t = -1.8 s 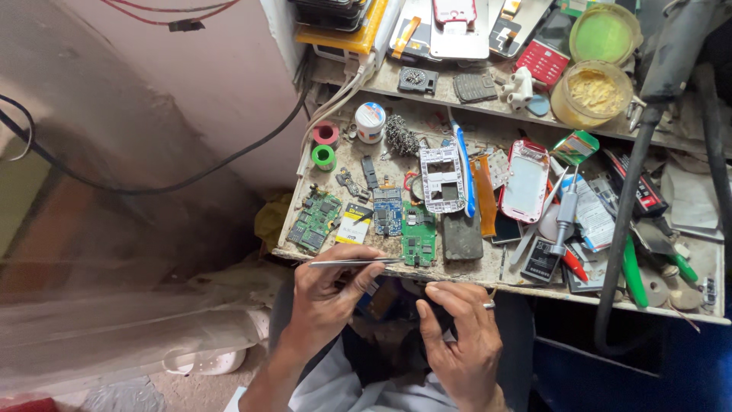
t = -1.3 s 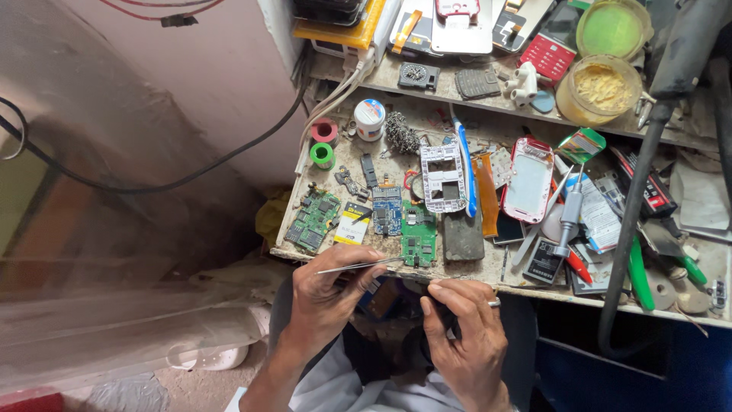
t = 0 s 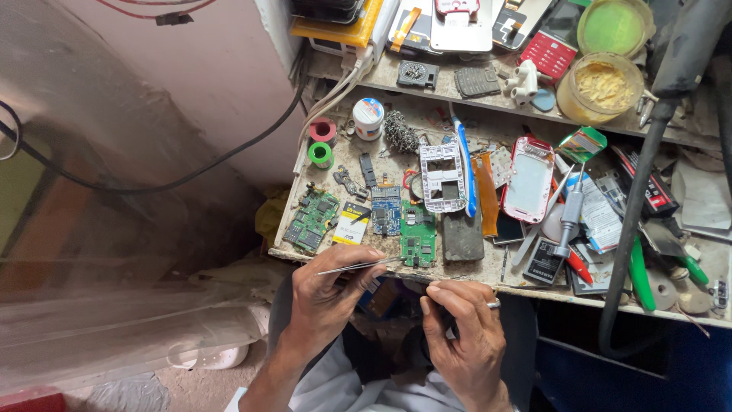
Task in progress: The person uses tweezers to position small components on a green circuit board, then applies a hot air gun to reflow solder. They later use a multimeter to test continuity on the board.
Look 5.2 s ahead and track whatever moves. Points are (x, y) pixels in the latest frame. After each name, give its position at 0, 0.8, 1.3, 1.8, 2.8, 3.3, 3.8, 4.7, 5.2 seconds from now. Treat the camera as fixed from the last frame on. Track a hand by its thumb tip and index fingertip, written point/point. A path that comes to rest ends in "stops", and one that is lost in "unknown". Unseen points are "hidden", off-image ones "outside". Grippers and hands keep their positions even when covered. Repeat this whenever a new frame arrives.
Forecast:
metal tweezers: (357, 265) (343, 263) (351, 253) (347, 247) hidden hidden hidden (358, 231) (354, 227)
right hand: (422, 299)/(432, 290) (423, 301)/(434, 291) (460, 301)/(472, 293) outside unknown

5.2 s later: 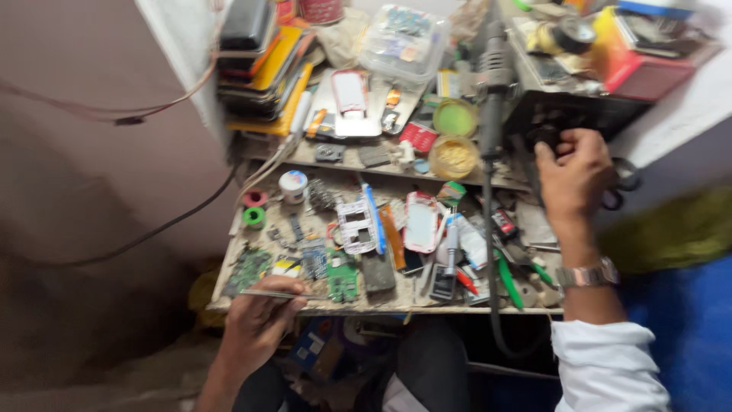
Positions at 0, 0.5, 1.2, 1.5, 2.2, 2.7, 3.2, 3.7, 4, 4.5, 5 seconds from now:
metal tweezers: (274, 294) (282, 305) (430, 303) (378, 302) (282, 302) (290, 308) stops
gray hot air gun: (493, 86) (500, 77) (450, 259) (460, 285) (347, 238) (336, 234) (348, 233) stops
left hand: (298, 302)/(297, 290) (297, 306)/(310, 290) (449, 316)/(464, 305) (421, 322)/(442, 307) (304, 305)/(295, 295) (309, 308)/(303, 295) stops
right hand: (535, 147)/(557, 141) (500, 108)/(525, 92) (446, 320)/(468, 310) (514, 289)/(508, 285) (395, 224)/(419, 217) (377, 205)/(400, 211) (388, 211)/(404, 208) stops

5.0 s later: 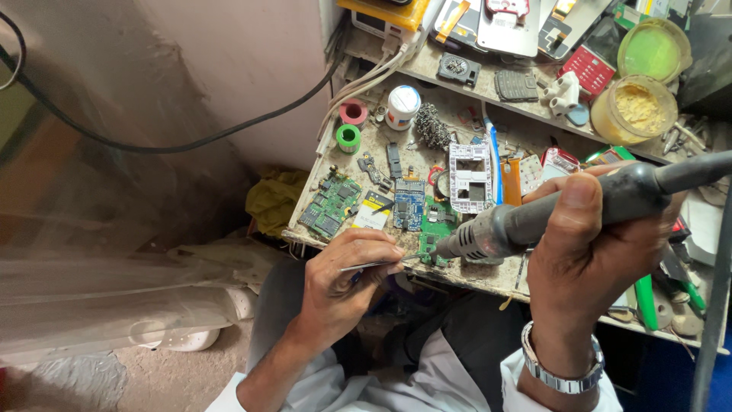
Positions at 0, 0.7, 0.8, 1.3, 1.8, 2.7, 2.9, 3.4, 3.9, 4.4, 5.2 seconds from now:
metal tweezers: (380, 263) (377, 263) (379, 264) (379, 265) (377, 264) (377, 264) (377, 264) (379, 265) (376, 266) (370, 265) (302, 295)
gray hot air gun: (538, 222) (535, 222) (537, 222) (537, 222) (537, 222) (537, 222) (537, 222) (563, 226) (661, 241) (687, 244) outside
left hand: (397, 265)/(398, 254) (396, 266)/(396, 255) (397, 267)/(398, 255) (398, 268)/(399, 255) (396, 267)/(396, 255) (395, 268)/(396, 255) (394, 268)/(395, 255) (396, 268)/(397, 255) (395, 269)/(396, 256) (395, 268)/(394, 254) (329, 299)/(314, 287)
right hand: (581, 183)/(593, 184) (581, 182)/(591, 184) (581, 183)/(583, 186) (579, 181)/(577, 187) (581, 179)/(582, 186) (581, 182)/(589, 186) (583, 183)/(591, 183) (622, 195)/(631, 192) (700, 235)/(693, 238) outside/(729, 275) outside

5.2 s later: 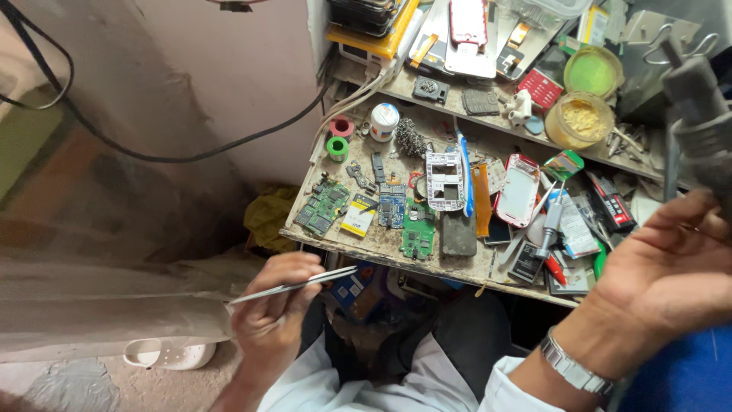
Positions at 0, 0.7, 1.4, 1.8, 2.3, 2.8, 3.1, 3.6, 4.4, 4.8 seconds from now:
metal tweezers: (295, 285) (273, 337) hidden hidden (268, 344) (275, 321) (314, 272) (355, 179) stops
gray hot air gun: (707, 137) outside outside (641, 71) stops
left hand: (319, 290)/(306, 277) (289, 314)/(285, 308) (293, 311)/(286, 307) (296, 312)/(289, 308) (284, 328)/(285, 319) (284, 325)/(295, 312) (324, 285)/(310, 241) (365, 221)/(355, 180) (404, 240)/(426, 229) (399, 243)/(413, 231)
right hand: outside/(727, 219) outside outside/(707, 85) outside outside (665, 216)/(670, 199) (503, 336)/(506, 323) (446, 359)/(447, 352) (445, 280)/(457, 260) (452, 267)/(462, 254)

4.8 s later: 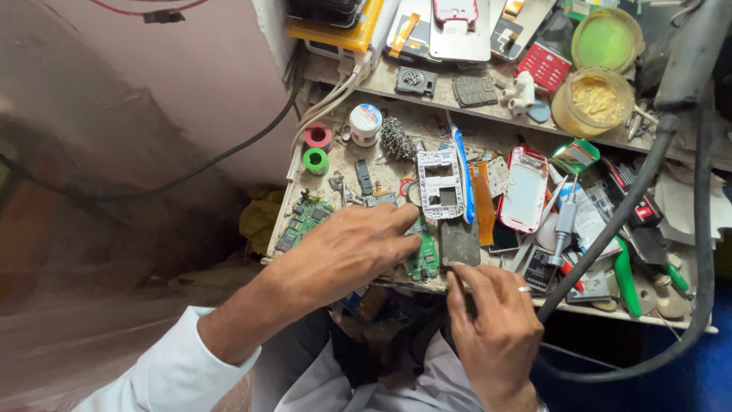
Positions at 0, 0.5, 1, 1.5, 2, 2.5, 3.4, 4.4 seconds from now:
bright green circuit board: (421, 252) (425, 248) (425, 249) (425, 248) (422, 248) (408, 242) stops
left hand: (393, 257)/(408, 242) (407, 270)/(405, 246) (411, 274)/(405, 240) (411, 273)/(423, 220) (410, 273)/(424, 217) (326, 302)/(303, 275) (298, 342)/(295, 332) (307, 337)/(305, 328)
right hand: (454, 277)/(464, 263) (455, 274)/(465, 260) (449, 278)/(459, 263) (448, 277)/(461, 261) (437, 278)/(456, 247) (422, 273)/(448, 221) (439, 356)/(445, 348) (454, 340)/(462, 337)

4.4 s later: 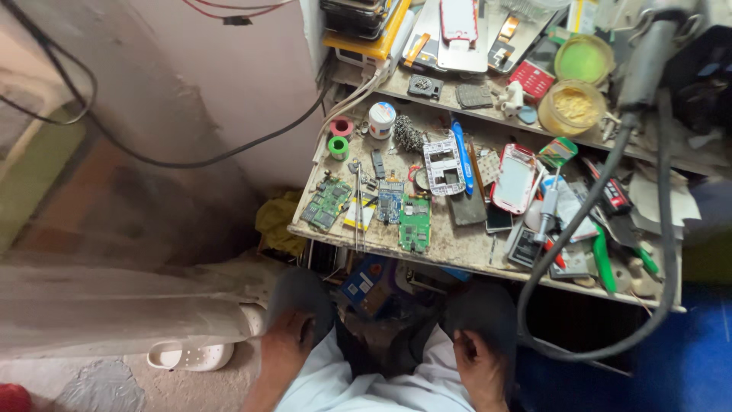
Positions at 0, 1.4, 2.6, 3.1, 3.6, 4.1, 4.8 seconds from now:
blue multimeter with leads: hidden (458, 286) (324, 367) (294, 398) (230, 364) outside (315, 348)
left hand: (315, 319)/(313, 310) (321, 358)/(320, 350) (306, 361)/(300, 319) outside/(289, 361) (146, 397)/(172, 365) outside/(273, 400) (240, 386)/(266, 349)
right hand: (451, 328)/(459, 326) (454, 284)/(471, 256) (364, 391)/(375, 328) (350, 400)/(325, 358) (401, 374)/(389, 349) outside/(302, 385) outside/(347, 363)

